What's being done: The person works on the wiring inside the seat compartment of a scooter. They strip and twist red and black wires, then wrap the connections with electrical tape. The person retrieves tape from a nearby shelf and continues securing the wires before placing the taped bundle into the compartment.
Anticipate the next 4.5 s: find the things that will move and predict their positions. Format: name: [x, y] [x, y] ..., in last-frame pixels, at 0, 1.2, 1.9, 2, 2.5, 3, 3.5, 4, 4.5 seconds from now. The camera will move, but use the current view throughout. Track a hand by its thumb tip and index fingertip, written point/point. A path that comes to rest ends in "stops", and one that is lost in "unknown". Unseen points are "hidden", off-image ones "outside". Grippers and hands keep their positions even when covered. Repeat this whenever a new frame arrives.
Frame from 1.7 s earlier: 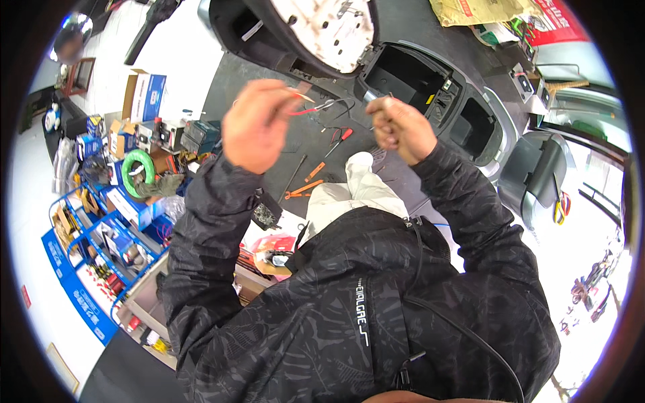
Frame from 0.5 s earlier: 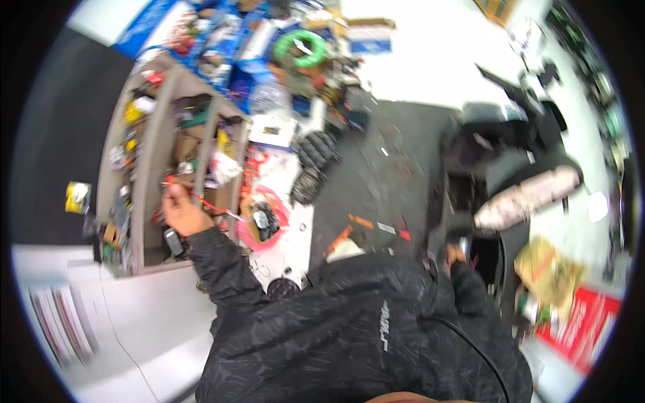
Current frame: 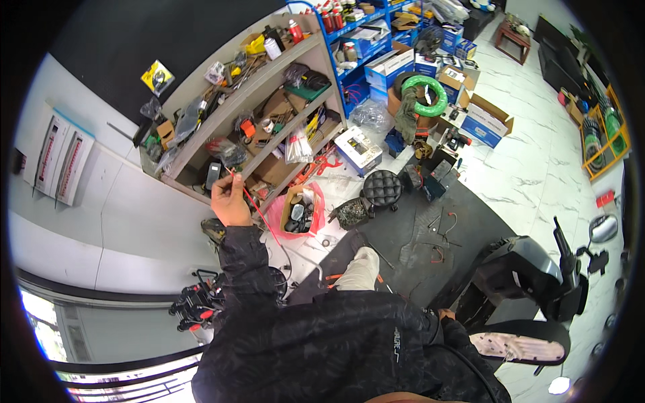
red and black cable with grey sleeve: [258, 210] [205, 240] [241, 265] [233, 259] [238, 276] [270, 322] [289, 304] [330, 303] [401, 338]
black electrical tape roll: hidden hidden hidden hidden [254, 145] [254, 143] [255, 140] [248, 155] [260, 198]
left hand: [237, 176]/[233, 179] [169, 231]/[170, 238] [185, 280]/[190, 285] [186, 282]/[191, 285] [208, 298]/[212, 298] [237, 346]/[245, 345] [268, 345]/[273, 343] [312, 357]/[311, 352] [386, 396]/[377, 394]
right hand: [438, 310]/[436, 311] [400, 173]/[405, 175] [391, 190]/[396, 192] [392, 186]/[397, 187] [311, 164]/[315, 164] [264, 150]/[263, 146] [253, 147]/[252, 143] [267, 156]/[243, 154] [274, 193]/[251, 199]

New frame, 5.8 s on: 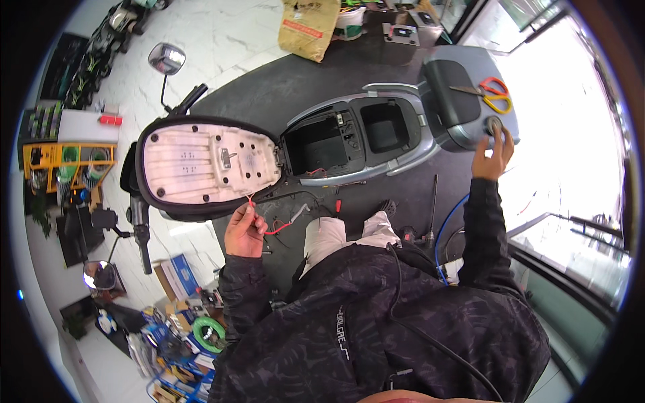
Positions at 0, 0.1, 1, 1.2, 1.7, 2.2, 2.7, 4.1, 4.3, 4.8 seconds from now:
red and black cable with grey sleeve: [282, 227] [285, 226] [311, 199] [308, 196] stops
left hand: [247, 208]/[251, 206] [249, 211]/[252, 208] [311, 201]/[312, 200] [308, 198]/[307, 197] [310, 196]/[307, 194] [314, 194]/[309, 184] [314, 194]/[314, 188] [316, 182]/[316, 185] [315, 182]/[313, 186] [312, 187]/[310, 189]
right hand: [488, 139]/[494, 126] [465, 142]/[470, 132] [325, 181]/[321, 176] [322, 182]/[320, 178] [321, 183]/[319, 179] [322, 182]/[320, 180] [319, 189]/[317, 196] [322, 182]/[316, 186] stops

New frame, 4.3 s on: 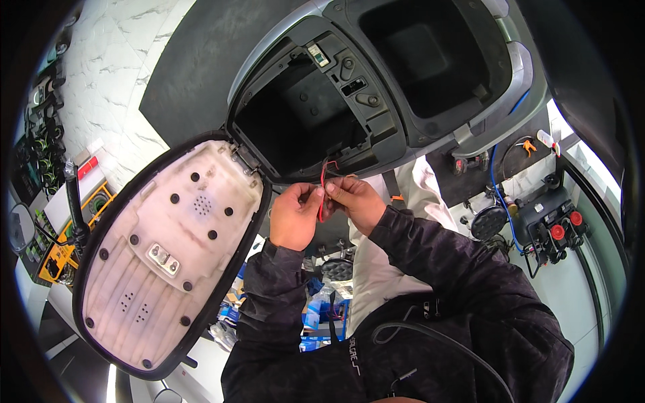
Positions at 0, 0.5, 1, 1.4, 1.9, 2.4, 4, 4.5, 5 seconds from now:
red and black cable with grey sleeve: [321, 213] [322, 210] [322, 203] [320, 201] [324, 205] [336, 212] [330, 210] [322, 213] [328, 214]
left hand: [319, 189]/[319, 193] [317, 195]/[315, 196] [319, 198]/[315, 209] [311, 192]/[311, 205] [305, 196]/[305, 195] [322, 205]/[319, 193] [322, 208]/[320, 201] [314, 204]/[319, 210] [318, 209]/[319, 204]
right hand: [328, 187]/[321, 196] [326, 194]/[319, 201] [325, 197]/[321, 202] [321, 197]/[318, 201] [326, 203]/[323, 206] [329, 199]/[328, 208] [329, 202]/[332, 210] [328, 204]/[332, 204] [330, 203]/[332, 209]

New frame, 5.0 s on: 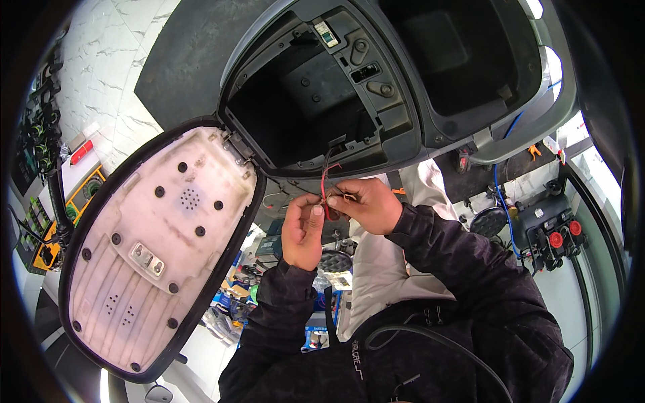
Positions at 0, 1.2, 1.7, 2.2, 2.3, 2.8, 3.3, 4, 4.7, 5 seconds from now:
red and black cable with grey sleeve: [328, 213] [316, 221] [314, 224] [312, 219] [312, 218] [310, 218] [313, 222] [312, 222] [314, 211] [312, 214]
left hand: [317, 207]/[318, 200] [311, 199]/[317, 205] [309, 198]/[314, 208] [309, 199]/[308, 207] [308, 199]/[308, 207] [306, 197]/[307, 207] [308, 198]/[309, 211] [307, 200]/[308, 212] [312, 213]/[306, 202] [313, 199]/[314, 206]
right hand: [330, 201]/[332, 207] [327, 189]/[327, 219] [322, 212]/[326, 202] [326, 195]/[320, 223] [323, 196]/[318, 222] [319, 196]/[326, 214] [327, 206]/[326, 207] [320, 202]/[326, 219] [321, 208]/[317, 216] [322, 210]/[323, 217]

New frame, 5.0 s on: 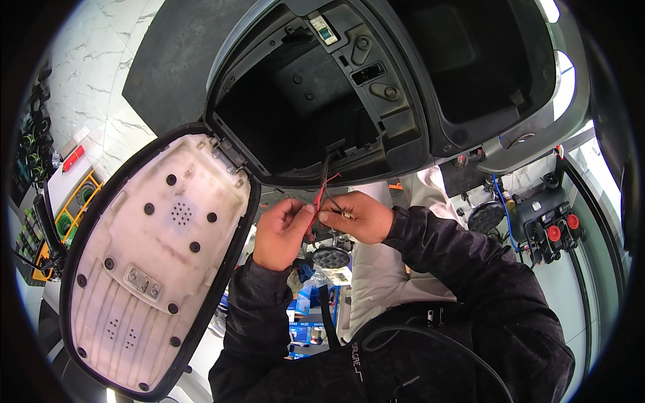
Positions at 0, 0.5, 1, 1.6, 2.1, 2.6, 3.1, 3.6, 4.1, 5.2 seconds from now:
red and black cable with grey sleeve: [310, 224] [314, 230] [296, 227] [310, 203] [313, 208] [314, 206] [312, 205] [310, 203] [319, 210] [320, 208]
scooter's red and black wire lead: [324, 183] [325, 189] [307, 205] [317, 196] [319, 200] [313, 200] [307, 199] [301, 198] hidden [304, 198]
left hand: [311, 208]/[312, 214] [313, 211]/[318, 222] [304, 226]/[289, 212] [305, 214]/[305, 199] [317, 216]/[314, 206] [318, 211]/[312, 204] [321, 209]/[307, 201] [313, 209]/[308, 207] [314, 210]/[318, 208] [325, 216]/[316, 206]
right hand: [321, 220]/[322, 225] [323, 225]/[321, 222] [331, 217]/[322, 202] [322, 206]/[314, 193] [327, 205]/[316, 195] [324, 206]/[317, 197] [321, 205]/[317, 196] [318, 203]/[317, 194] [338, 208]/[322, 201] [337, 209]/[324, 201]

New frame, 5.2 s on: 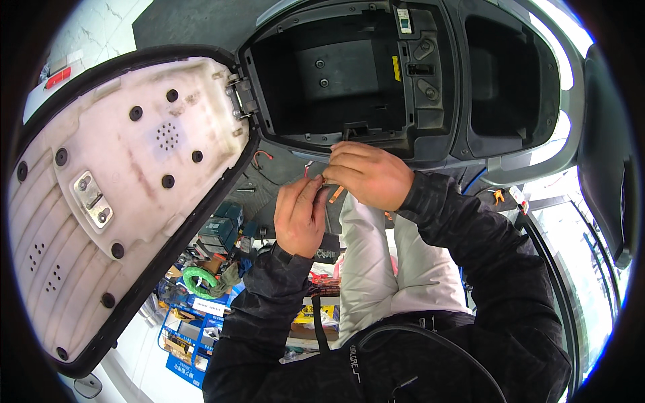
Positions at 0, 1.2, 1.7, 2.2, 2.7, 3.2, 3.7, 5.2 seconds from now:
red and black cable with grey sleeve: [321, 181] [326, 191] [324, 192] [317, 205] [328, 186] [326, 184] [320, 173] [337, 172]
scooter's red and black wire lead: [309, 165] [332, 184] [326, 172] [329, 184] [339, 176] [319, 167] [324, 166] [351, 158]
left hand: [321, 193]/[318, 178] [331, 197]/[333, 190] [325, 199]/[328, 189] [325, 189]/[333, 184] [329, 191]/[331, 183] [323, 190]/[322, 178] [319, 185]/[321, 175] [334, 175]/[336, 177]
right hand: [340, 186]/[330, 174] [336, 184]/[327, 178] [340, 194]/[332, 184] [343, 188]/[333, 176] [346, 183]/[336, 172] [338, 184]/[336, 173] [334, 177]/[333, 167] [366, 184]/[362, 173]

